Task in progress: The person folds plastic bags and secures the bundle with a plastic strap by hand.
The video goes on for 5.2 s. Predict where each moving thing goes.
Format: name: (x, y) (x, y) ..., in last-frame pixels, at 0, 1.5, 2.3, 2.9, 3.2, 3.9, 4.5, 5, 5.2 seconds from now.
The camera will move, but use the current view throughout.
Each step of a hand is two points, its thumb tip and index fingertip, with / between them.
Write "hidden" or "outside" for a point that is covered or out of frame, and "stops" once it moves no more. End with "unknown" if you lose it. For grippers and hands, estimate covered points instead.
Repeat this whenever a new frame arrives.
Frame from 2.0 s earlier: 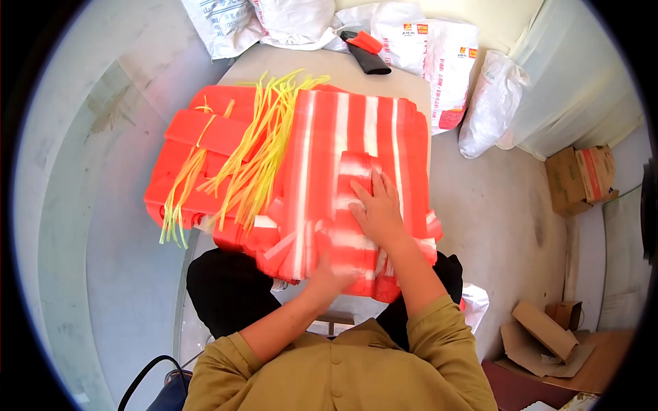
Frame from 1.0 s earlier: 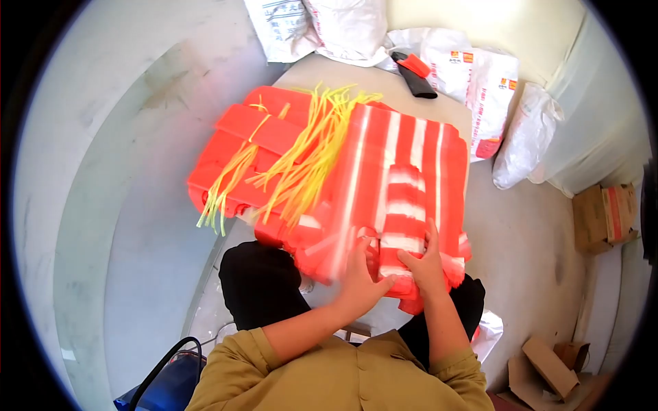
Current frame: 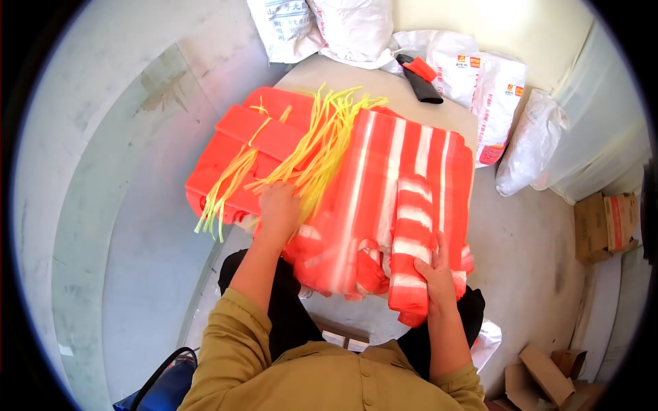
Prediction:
folded red-and-white striped plastic bag bundle: (412, 245) (432, 206) (432, 206) (432, 206) (432, 206) (421, 216) stops
yellow plastic strap: hidden (371, 183) (452, 207) (452, 207) (447, 199) (411, 197) (420, 211) stops
left hand: (295, 196)/(294, 189) (386, 198)/(384, 194) (395, 198)/(397, 202) (399, 223)/(407, 218) (421, 228)/(436, 221) (414, 217)/(412, 214) (413, 210)/(411, 209) (401, 210)/(392, 210) (400, 210)/(392, 209)
right hand: (414, 262)/(434, 232) (437, 216)/(437, 215) (486, 206)/(485, 203) (494, 210)/(493, 209) (445, 210)/(441, 200) (425, 220)/(421, 209) (430, 212)/(430, 207) (448, 216)/(449, 218) (444, 212)/(446, 218)

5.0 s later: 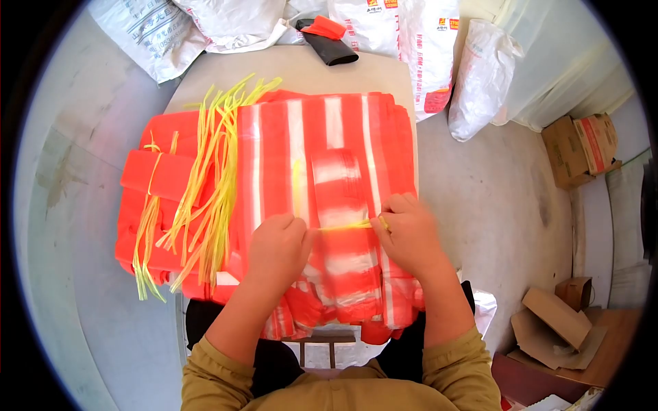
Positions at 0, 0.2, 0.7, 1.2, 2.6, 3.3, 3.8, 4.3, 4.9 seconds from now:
folded red-and-white striped plastic bag bundle: (344, 235) (344, 235) (340, 236) (338, 237) (338, 237) (338, 242) (321, 245) (345, 238) (354, 246)
yellow plastic strap: (341, 227) (340, 228) (322, 230) (351, 222) (336, 231) (336, 234) (319, 239) (347, 234) (356, 245)
left hand: (313, 231)/(301, 236) (311, 231)/(301, 234) (334, 253)/(340, 241) (325, 237)/(327, 229) (322, 236)/(318, 234) (327, 266)/(325, 241) (317, 247)/(314, 229) (338, 263)/(319, 219) (344, 268)/(332, 231)
right hand: (381, 220)/(384, 223) (373, 219)/(380, 225) (335, 234)/(333, 230) (336, 235)/(335, 230) (361, 246)/(351, 228) (361, 230)/(360, 203) (335, 229)/(352, 189) (363, 208)/(376, 180) (362, 211)/(370, 187)

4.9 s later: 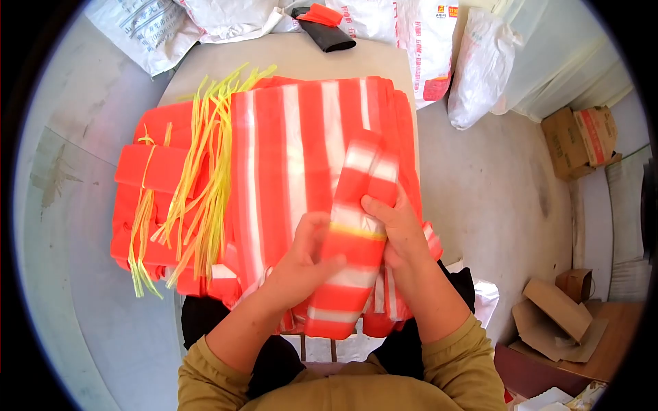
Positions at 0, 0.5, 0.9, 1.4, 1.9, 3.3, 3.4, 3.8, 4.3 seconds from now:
folded red-and-white striped plastic bag bundle: (355, 234) (356, 233) (357, 233) (338, 222) (333, 223) (343, 212) (344, 211) (343, 212) (347, 216)
yellow plastic strap: (357, 233) (358, 238) (358, 241) (331, 215) (328, 202) (325, 199) (344, 201) (331, 199) (341, 197)
left hand: (345, 257)/(331, 219) (338, 250)/(333, 230) (339, 250)/(331, 244) (323, 229)/(305, 215) (312, 223)/(297, 202) (344, 244)/(333, 207) (340, 247)/(330, 210) (339, 250)/(329, 211) (343, 254)/(315, 206)
right hand: (363, 197)/(370, 172) (364, 196)/(371, 174) (361, 198)/(366, 177) (357, 198)/(370, 172) (349, 210)/(348, 196) (336, 235)/(332, 188) (357, 221)/(359, 166) (346, 215)/(338, 177) (362, 228)/(361, 189)

